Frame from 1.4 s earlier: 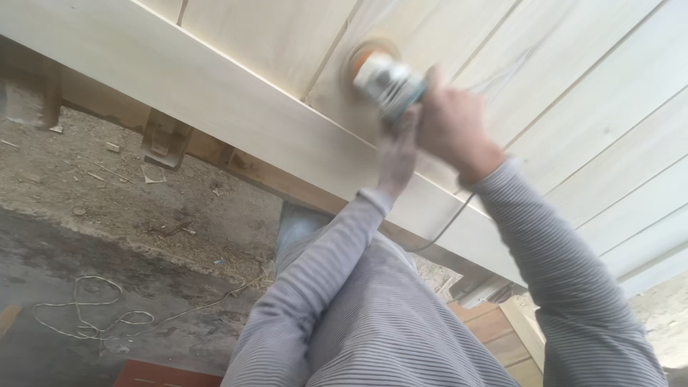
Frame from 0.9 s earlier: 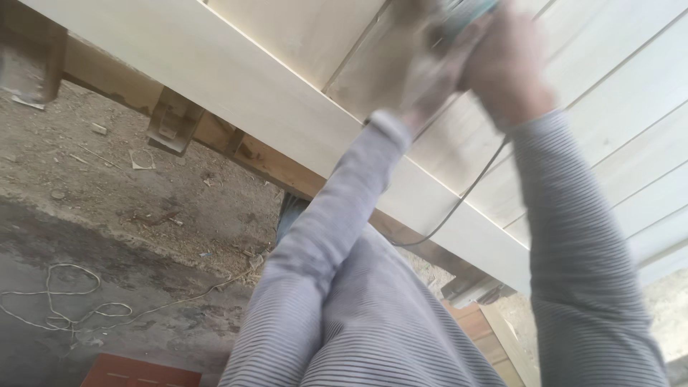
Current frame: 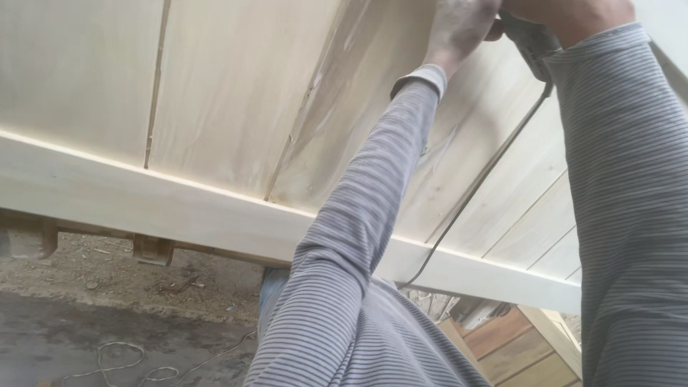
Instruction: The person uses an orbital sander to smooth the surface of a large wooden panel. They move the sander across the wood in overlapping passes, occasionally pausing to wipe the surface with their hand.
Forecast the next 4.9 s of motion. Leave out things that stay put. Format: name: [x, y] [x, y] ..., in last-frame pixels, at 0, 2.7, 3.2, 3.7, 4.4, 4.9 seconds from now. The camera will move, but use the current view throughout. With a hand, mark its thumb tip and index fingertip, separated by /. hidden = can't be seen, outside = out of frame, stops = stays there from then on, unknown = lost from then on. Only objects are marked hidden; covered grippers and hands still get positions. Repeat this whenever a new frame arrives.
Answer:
teal corded disc sander: [520, 24] [445, 174] [399, 158] [495, 85] [375, 198] [443, 226]
left hand: [499, 21]/outside [371, 51]/[371, 11] [296, 131]/[288, 92] [293, 130]/[295, 96] [279, 114]/[277, 90] [282, 112]/[286, 90]
right hand: [469, 25]/[481, 4] [430, 189]/[457, 167] [396, 180]/[417, 158] [442, 75]/[477, 34] [367, 216]/[393, 196] [427, 241]/[457, 229]

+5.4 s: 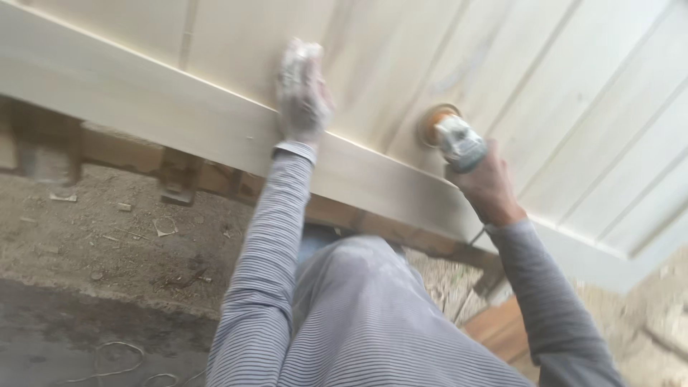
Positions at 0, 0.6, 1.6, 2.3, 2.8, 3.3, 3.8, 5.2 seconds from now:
teal corded disc sander: [461, 145] [301, 66] outside outside outside [262, 30] outside outside
left hand: [319, 73]/[315, 41] [303, 95]/[306, 88] outside outside outside [269, 23]/[268, 24] outside/[203, 4] outside
right hand: [455, 163]/[475, 145] [304, 99]/[323, 64] outside outside outside [264, 48]/[287, 30] [198, 21]/[222, 3] [294, 9]/outside

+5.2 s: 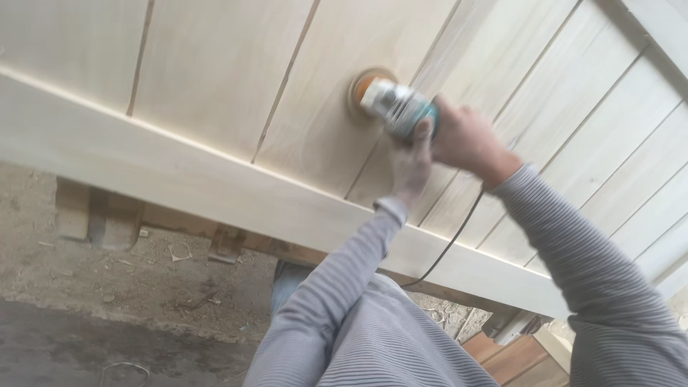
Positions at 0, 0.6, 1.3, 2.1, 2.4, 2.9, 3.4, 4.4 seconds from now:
teal corded disc sander: [406, 112] [459, 8] [415, 40] [333, 163] [400, 49] outside [334, 161] [399, 101]
left hand: [424, 126]/[407, 111] [472, 7]/[460, 21] [435, 53]/[410, 45] [346, 168]/[334, 149] [418, 55]/[397, 41] outside [350, 166]/[340, 149] [418, 113]/[397, 96]
right hand: [414, 143]/[436, 120] [435, 36]/[448, 24] [414, 76]/[429, 46] [359, 177]/[369, 158] [409, 76]/[435, 54] outside [359, 175]/[371, 156] [409, 133]/[425, 101]

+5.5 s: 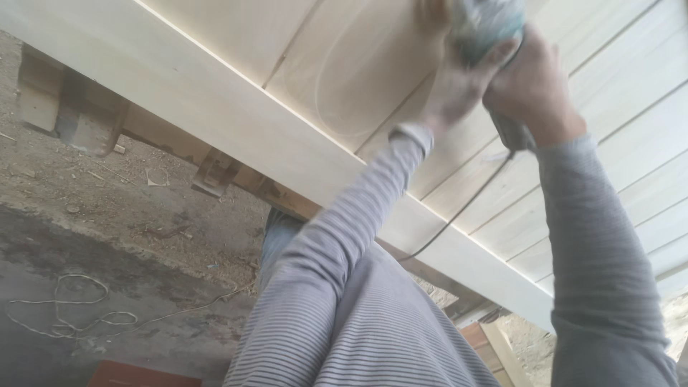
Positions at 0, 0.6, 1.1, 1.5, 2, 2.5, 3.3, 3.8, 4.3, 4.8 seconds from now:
teal corded disc sander: [487, 32] [454, 72] [582, 7] [402, 95] outside [391, 104] outside [439, 65] [599, 20] [386, 102]
left hand: [511, 47]/[486, 22] [471, 88]/[454, 70] outside [423, 100]/[414, 85] outside [408, 117]/[402, 101] outside [460, 75]/[440, 57] outside [403, 116]/[381, 92]
right hand: [470, 61]/[494, 43] [458, 106]/[486, 82] outside [424, 116]/[443, 94] outside [407, 132]/[429, 110] outside [450, 93]/[479, 67] outside [403, 131]/[424, 117]

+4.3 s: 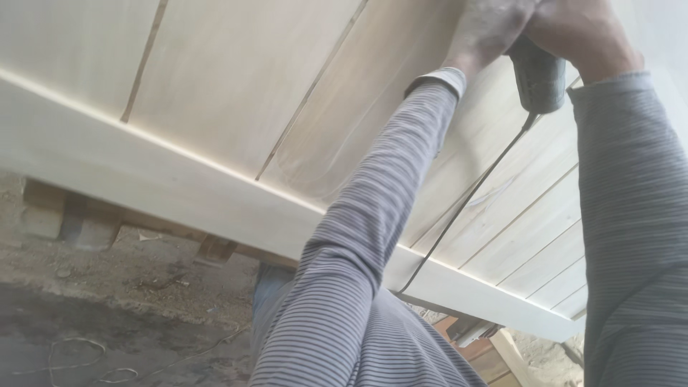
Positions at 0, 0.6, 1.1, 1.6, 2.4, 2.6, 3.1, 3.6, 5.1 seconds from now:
teal corded disc sander: [535, 62] [338, 157] [419, 139] [415, 120] [408, 86] outside [520, 10] [334, 158] outside
left hand: [548, 13]/outside [353, 172]/[335, 143] [441, 155]/[408, 128] unknown
right hand: [506, 11]/[519, 17] [356, 184]/[375, 169] [432, 169]/[449, 145] unknown

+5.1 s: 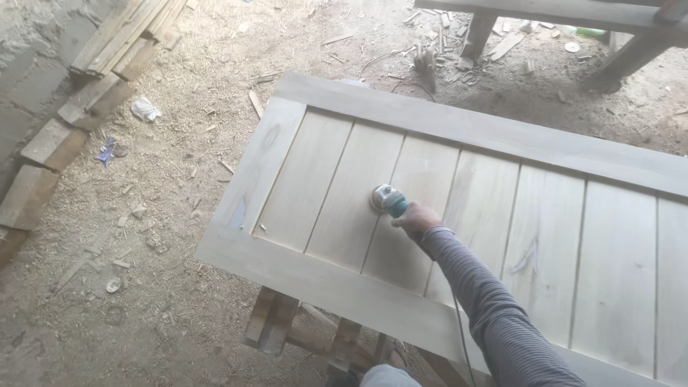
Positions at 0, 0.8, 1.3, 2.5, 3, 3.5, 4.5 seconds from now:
teal corded disc sander: [396, 204] [398, 235] [408, 268] [409, 309] [429, 178] [388, 136] [431, 163]
left hand: [302, 355]/[297, 352] [323, 285]/[318, 296] [337, 318]/[342, 321] [415, 312]/[415, 321] [441, 178]/[439, 193] [397, 136]/[398, 148] [442, 164]/[445, 182]
right hand: [394, 226]/[407, 223] [397, 256]/[411, 250] [408, 288]/[418, 286] [413, 316]/[422, 300] [427, 183]/[434, 178] [394, 145]/[405, 139] [427, 173]/[435, 168]

